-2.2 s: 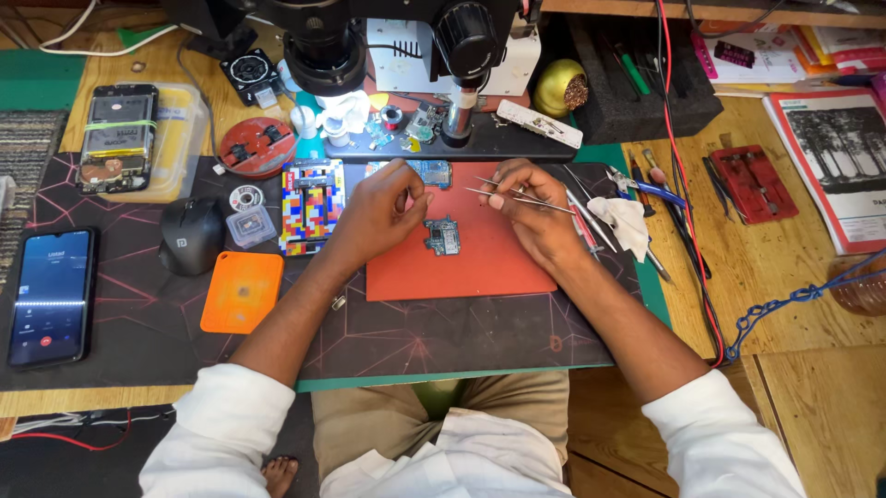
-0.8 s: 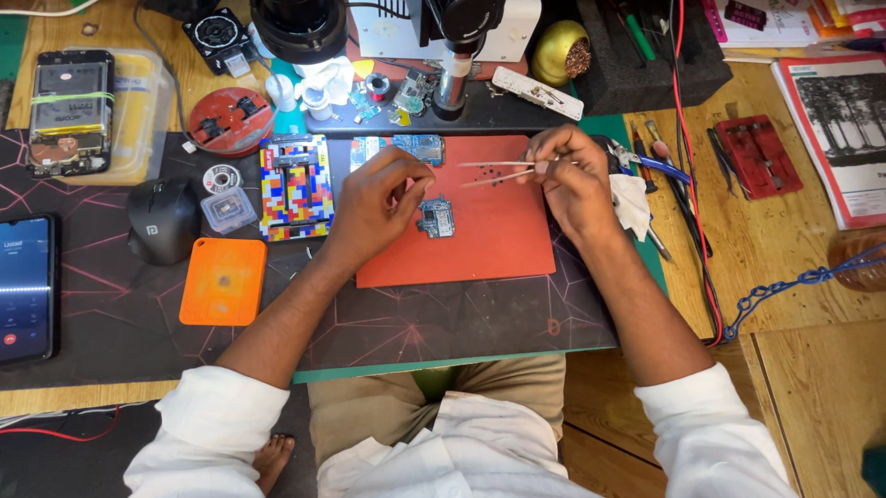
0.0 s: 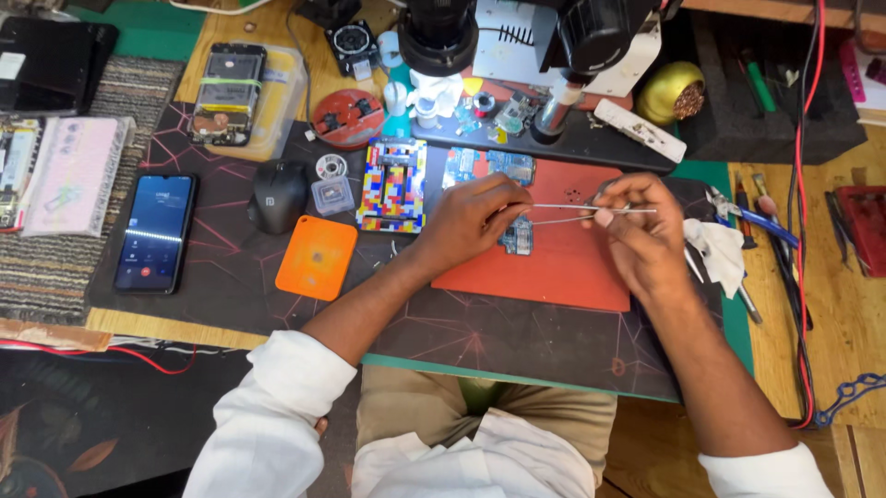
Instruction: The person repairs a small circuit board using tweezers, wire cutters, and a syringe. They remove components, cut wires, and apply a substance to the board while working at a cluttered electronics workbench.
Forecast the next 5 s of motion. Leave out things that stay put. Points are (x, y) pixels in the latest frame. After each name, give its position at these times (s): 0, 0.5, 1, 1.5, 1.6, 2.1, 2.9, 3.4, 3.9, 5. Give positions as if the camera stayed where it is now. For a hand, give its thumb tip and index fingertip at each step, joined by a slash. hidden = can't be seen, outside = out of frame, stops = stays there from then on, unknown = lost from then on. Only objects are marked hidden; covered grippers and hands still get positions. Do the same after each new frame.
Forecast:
metal tweezers: (592, 212) (608, 234) (599, 222) (602, 227) (606, 226) (600, 228) (604, 225) (630, 214) (638, 211) (586, 231)
left hand: (524, 209)/(525, 201) (526, 216)/(523, 209) (533, 226)/(531, 215) (535, 233)/(539, 221) (530, 229)/(533, 222) (539, 231)/(540, 213) (536, 221)/(531, 212) (512, 203)/(507, 201) (506, 200)/(510, 190) (496, 208)/(505, 200)
right hand: (605, 218)/(614, 193) (592, 229)/(591, 221) (595, 215)/(584, 206) (594, 219)/(584, 209) (597, 219)/(588, 209) (589, 221)/(574, 213) (611, 203)/(582, 210) (642, 187)/(598, 197) (611, 200)/(607, 194) (562, 234)/(563, 214)

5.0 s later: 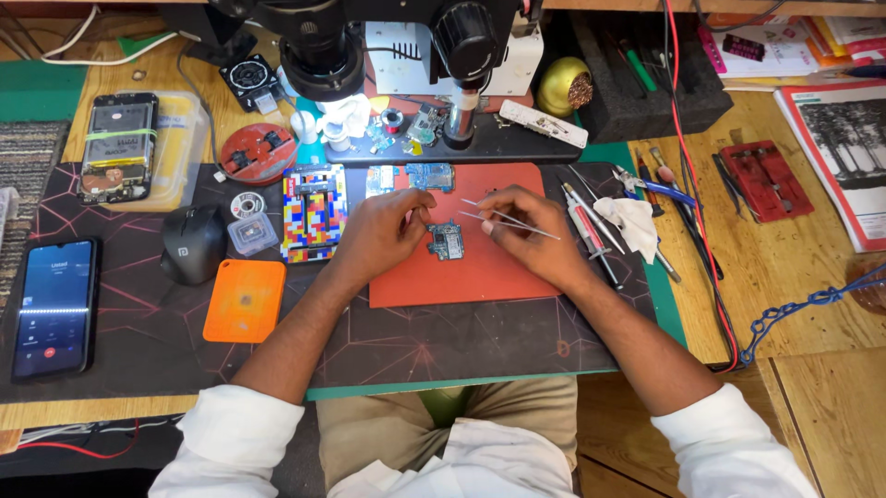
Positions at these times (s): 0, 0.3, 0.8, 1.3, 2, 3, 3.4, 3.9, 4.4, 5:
left hand: (421, 213)/(428, 204) (425, 214)/(429, 205) (427, 213)/(427, 204) (427, 211)/(428, 203) (430, 241)/(435, 231) (433, 224)/(411, 210) (428, 223)/(418, 216) (255, 232)/(264, 217) (106, 272)/(7, 242) (104, 290)/(7, 261)

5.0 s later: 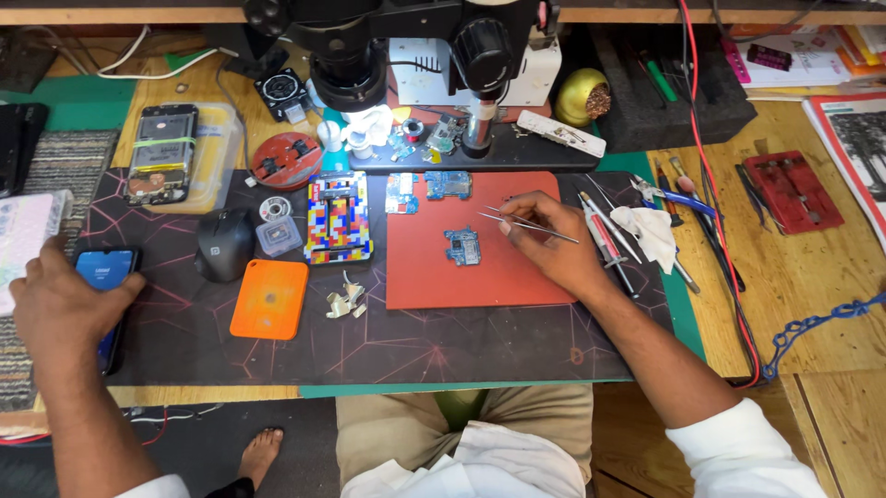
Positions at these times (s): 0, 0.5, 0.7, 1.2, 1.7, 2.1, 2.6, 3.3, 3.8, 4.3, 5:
black smartphone: (97, 304) (94, 315) (95, 317) (95, 320) (95, 314) (94, 316) (94, 320) (102, 322) (99, 320) (96, 317) (113, 316)
left hand: (139, 282)/(57, 253) (130, 296)/(52, 275) (131, 300)/(52, 278) (129, 323)/(34, 289) (133, 318)/(37, 286) (130, 322)/(35, 287) (129, 293)/(43, 261) (132, 291)/(45, 259) (135, 326)/(38, 281) (134, 322)/(27, 277) (144, 333)/(52, 290)

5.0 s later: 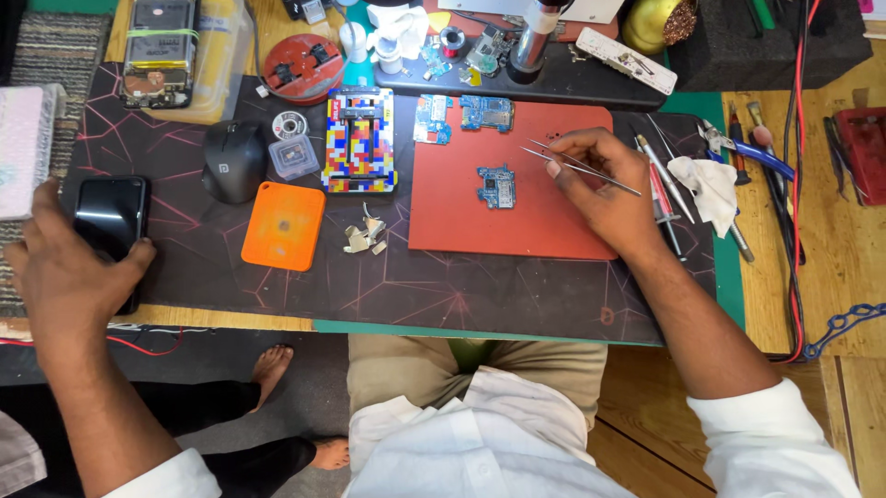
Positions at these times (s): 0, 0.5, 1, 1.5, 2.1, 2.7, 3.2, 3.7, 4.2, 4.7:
metal tweezers: (583, 167) (579, 169) (585, 162) (584, 159) (577, 174) (589, 166) (569, 175) (566, 184) stops
small blue circuit board with metal shield: (497, 187) (497, 187) (497, 187) (497, 187) (497, 187) (497, 187) (499, 188) (499, 172) stops
black smartphone: (107, 238) (128, 255) stops
left hand: (149, 253)/(45, 199) (177, 218)/(115, 185) (464, 145)/(449, 141) (464, 152)/(458, 147) (474, 190)/(479, 171) (477, 195)/(480, 177) (477, 187)/(478, 173) (482, 174)/(482, 159) (486, 179)/(488, 162) (485, 179)/(490, 164)
right hand: (553, 168)/(559, 149) (549, 171)/(555, 151) (557, 163)/(562, 143) (563, 161)/(565, 139) (556, 179)/(556, 156) (568, 170)/(569, 145) (549, 183)/(548, 160) (547, 192)/(545, 167) stops

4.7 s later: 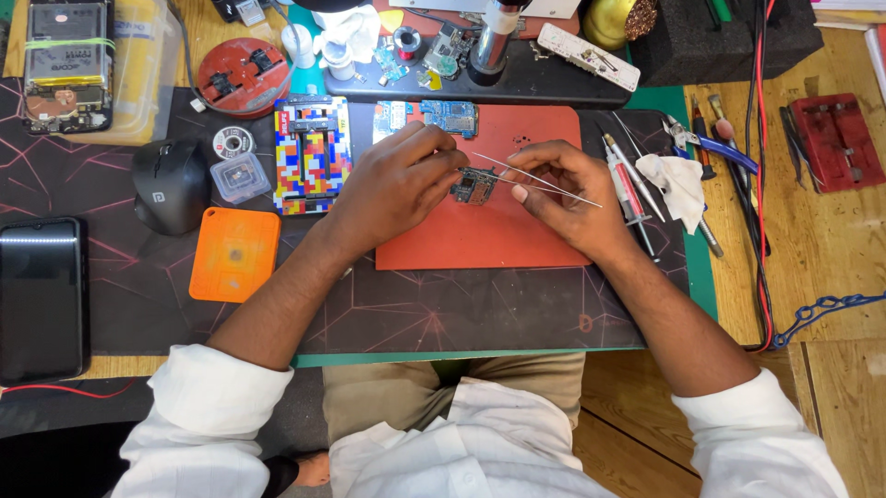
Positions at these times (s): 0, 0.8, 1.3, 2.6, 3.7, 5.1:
metal tweezers: (540, 184) (538, 182) (550, 177) (556, 192) (546, 193) (533, 202)
left hand: (458, 181)/(462, 164) (459, 183)/(461, 166) (446, 186)/(455, 163) (450, 184)/(465, 155) (440, 183)/(460, 150) (452, 217)/(458, 172)
right hand: (519, 192)/(516, 162) (520, 191)/(516, 164) (528, 188)/(528, 158) (518, 195)/(523, 177) (512, 196)/(513, 174) (504, 211)/(510, 187)

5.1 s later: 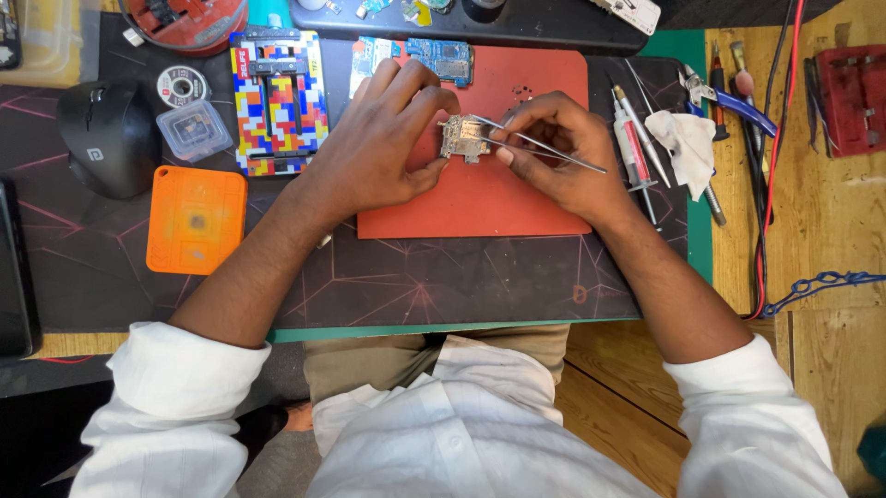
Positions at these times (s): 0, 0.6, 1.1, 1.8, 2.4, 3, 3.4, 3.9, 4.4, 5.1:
metal tweezers: (537, 145) (534, 138) (547, 129) (539, 131) (536, 131) (530, 132) (531, 132) (530, 134) (530, 135) (537, 129)
left hand: (442, 159)/(452, 105) (441, 164)/(452, 106) (434, 158)/(454, 100) (437, 159)/(452, 82) (433, 153)/(452, 85) (432, 152)/(456, 86) (433, 152)/(457, 86) (437, 154)/(453, 94) stops
right hand: (503, 154)/(512, 127) (507, 147)/(508, 125) (523, 127)/(524, 108) (517, 134)/(520, 110) (512, 136)/(517, 110) (508, 137)/(510, 115) (508, 136)/(508, 117) (510, 137)/(507, 119) (508, 135)/(508, 120) (515, 131)/(516, 115)

